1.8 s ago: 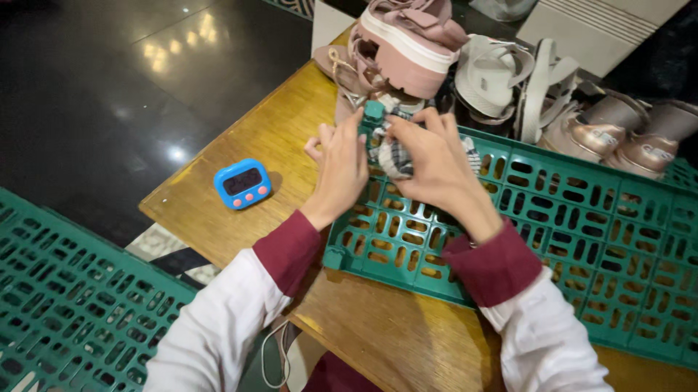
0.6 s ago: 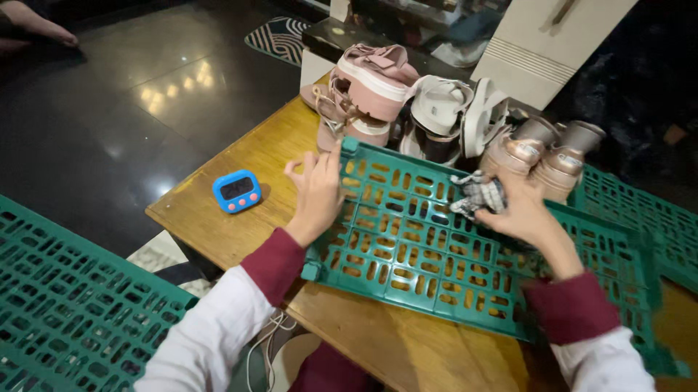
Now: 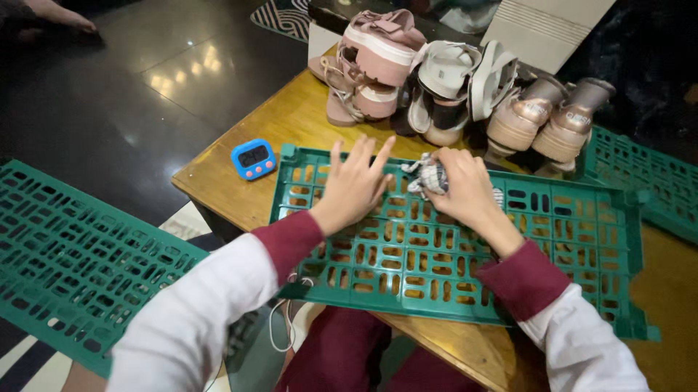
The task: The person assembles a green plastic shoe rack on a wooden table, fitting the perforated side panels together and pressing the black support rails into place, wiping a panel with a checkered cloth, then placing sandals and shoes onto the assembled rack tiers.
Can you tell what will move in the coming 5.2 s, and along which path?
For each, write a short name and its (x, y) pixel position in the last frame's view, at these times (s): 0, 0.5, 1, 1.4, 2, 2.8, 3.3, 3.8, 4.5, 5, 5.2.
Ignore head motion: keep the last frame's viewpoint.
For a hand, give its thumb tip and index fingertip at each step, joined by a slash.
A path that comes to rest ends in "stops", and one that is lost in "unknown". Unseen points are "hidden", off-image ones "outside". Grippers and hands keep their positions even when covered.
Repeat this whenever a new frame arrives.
green perforated shelf panel: (453, 240) (443, 250) (445, 251) (447, 248) (446, 244) (450, 239) (453, 251) (454, 252) (451, 247) (454, 249) (454, 243)
checkered cloth: (434, 177) (426, 190) (447, 196) (443, 192) (435, 186) (545, 230) (431, 200) (429, 218) (446, 194) (440, 198) (394, 275)
left hand: (389, 176)/(390, 137) (382, 191)/(391, 177) (389, 185)/(403, 170) (392, 180)/(405, 167) (390, 174)/(404, 163) (404, 179)/(415, 170) (398, 211)/(402, 198) (396, 197)/(404, 193) (387, 204)/(401, 191) (387, 206)/(401, 191) (387, 198)/(397, 188)
right hand: (427, 188)/(435, 159) (423, 205)/(430, 177) (419, 207)/(417, 177) (422, 206)/(420, 176) (418, 194)/(419, 166) (529, 233)/(544, 214) (417, 218)/(414, 186) (413, 239)/(411, 211) (434, 206)/(441, 179) (422, 210)/(426, 186) (392, 285)/(381, 257)

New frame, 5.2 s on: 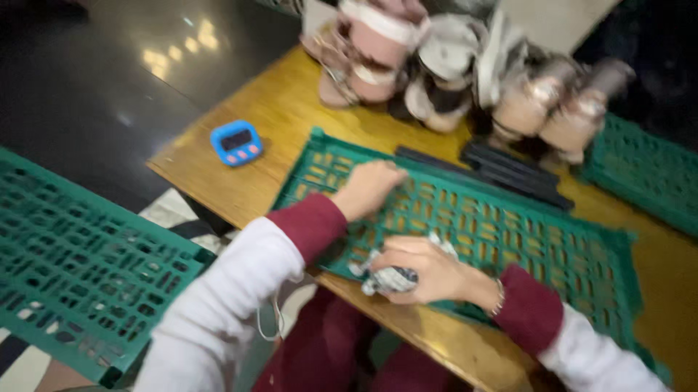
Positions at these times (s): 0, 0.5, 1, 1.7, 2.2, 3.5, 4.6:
checkered cloth: (395, 277) (444, 183) (407, 249) (416, 238) (462, 186) (456, 185) (470, 186)
left hand: (388, 190)/(399, 180) (378, 225)/(386, 191) (373, 225)/(374, 196) (372, 226)/(374, 197) (373, 229)/(374, 197) (371, 225)/(374, 195) (371, 226)/(374, 211)
right hand: (392, 286)/(382, 257) (433, 194)/(442, 170) (403, 267)/(394, 241) (407, 253)/(402, 222) (447, 193)/(455, 167) (449, 194)/(458, 166) (458, 189)/(466, 160)

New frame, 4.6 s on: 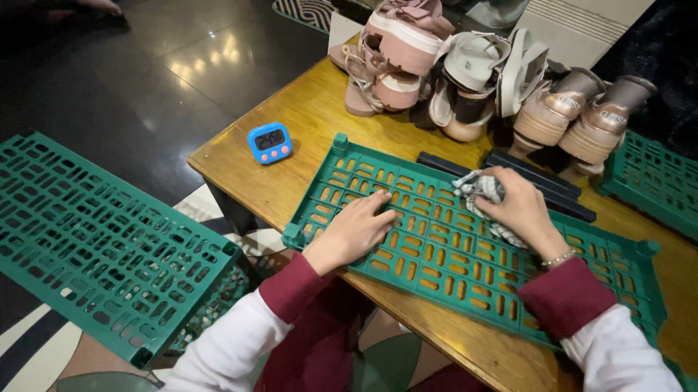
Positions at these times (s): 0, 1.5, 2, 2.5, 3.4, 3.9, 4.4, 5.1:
green perforated shelf panel: (474, 242) (453, 259) (442, 262) (440, 264) (441, 251) (446, 247) (440, 254) (436, 253)
checkered cloth: (485, 196) (583, 273) (525, 242) (555, 251) (573, 333) (649, 290) (574, 250) outside
left hand: (389, 229)/(393, 215) (513, 271)/(511, 259) (513, 276)/(508, 259) (511, 275)/(507, 260) (507, 267)/(509, 253) (508, 266)/(509, 253) (507, 270)/(508, 257) (499, 235)/(497, 226)
right hand: (473, 199)/(482, 172) (594, 298)/(608, 258) (531, 263)/(541, 232) (556, 283)/(557, 254) (579, 361)/(582, 324) (652, 305)/(678, 275) (593, 277)/(593, 240) (554, 263)/(556, 230)

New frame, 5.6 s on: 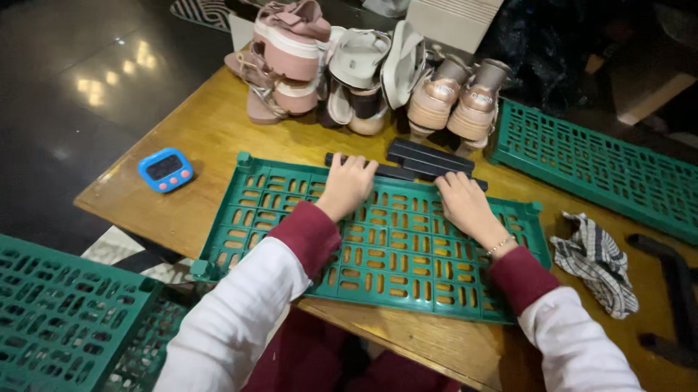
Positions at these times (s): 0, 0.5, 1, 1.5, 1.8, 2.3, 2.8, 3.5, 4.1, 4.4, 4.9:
green perforated shelf panel: (376, 240) (373, 236) (251, 280) (244, 263) (223, 227) (230, 185) (202, 167) (137, 179) (53, 183) outside outside
left hand: (370, 176)/(372, 167) (340, 178)/(355, 158) (123, 248)/(122, 216) (328, 291)/(332, 271) (334, 287)/(342, 276) (311, 276)/(318, 269) (258, 294)/(242, 253) (195, 298)/(181, 261) (186, 298)/(151, 273) (143, 317)/(93, 288) outside
right hand: (443, 195)/(440, 184) (439, 189)/(445, 166) (370, 224)/(395, 196) (358, 279)/(349, 265) (391, 340)/(366, 276) (355, 323)/(339, 287) (268, 301)/(248, 274) (212, 303)/(181, 283) (173, 324)/(128, 302) (127, 345)/(68, 319) (46, 347)/outside

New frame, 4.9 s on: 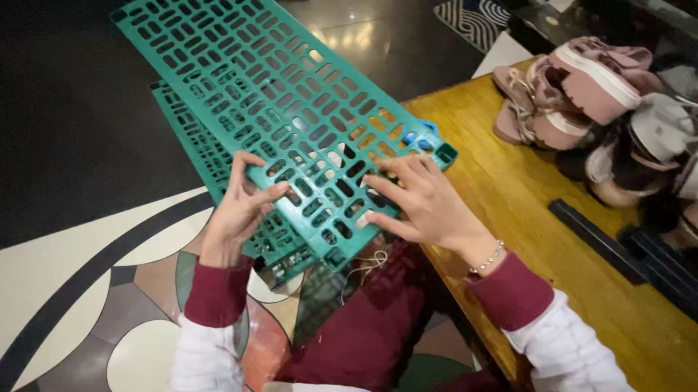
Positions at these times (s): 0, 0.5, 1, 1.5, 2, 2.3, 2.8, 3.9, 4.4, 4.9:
green perforated shelf panel: (267, 103) (238, 114) (234, 122) (229, 135) (226, 148) (231, 143) (231, 141) (231, 145) (231, 144) (203, 150)
partly assembled green shoe rack: (229, 185) (229, 185) (229, 185) (229, 185) (229, 185) (229, 185) (229, 185) (229, 185) (229, 185) (218, 175)
left hand: (283, 188)/(261, 165) (242, 193)/(227, 170) (280, 251)/(266, 218) (286, 260)/(269, 234) (290, 271)/(268, 235) (288, 271)/(268, 236) (286, 268)/(268, 236) (283, 277)/(267, 243) (285, 263)/(268, 239) (232, 279)/(213, 257)
right hand: (368, 225)/(365, 180) (322, 253)/(311, 206) (300, 241)/(287, 199) (304, 251)/(290, 211) (304, 250)/(286, 211) (305, 255)/(290, 215) (307, 253)/(290, 213) (330, 232)/(295, 200) (347, 210)/(328, 180) (310, 234)/(293, 201)

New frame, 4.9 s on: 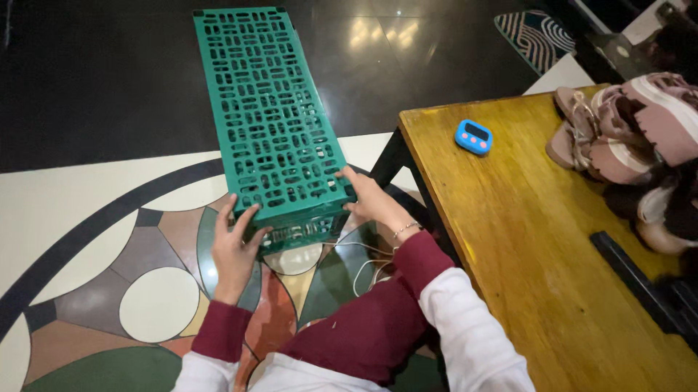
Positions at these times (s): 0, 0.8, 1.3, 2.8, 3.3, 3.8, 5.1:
green perforated shelf panel: (267, 107) (263, 101) (269, 104) (285, 104) (281, 123) (267, 147) (226, 201)
partly assembled green shoe rack: (275, 133) (263, 119) (272, 117) (285, 103) (279, 111) (270, 126) (247, 153)
left hand: (267, 228)/(256, 204) (246, 227)/(248, 200) (250, 230)/(245, 201) (265, 190)/(264, 166) (320, 192)/(307, 165) (278, 221)/(291, 197) (329, 204)/(320, 181)
right hand: (345, 207)/(336, 171) (340, 205)/(336, 180) (343, 211)/(337, 188) (275, 212)/(280, 193) (328, 169)/(326, 153) (315, 203)/(299, 173) (351, 191)/(331, 164)

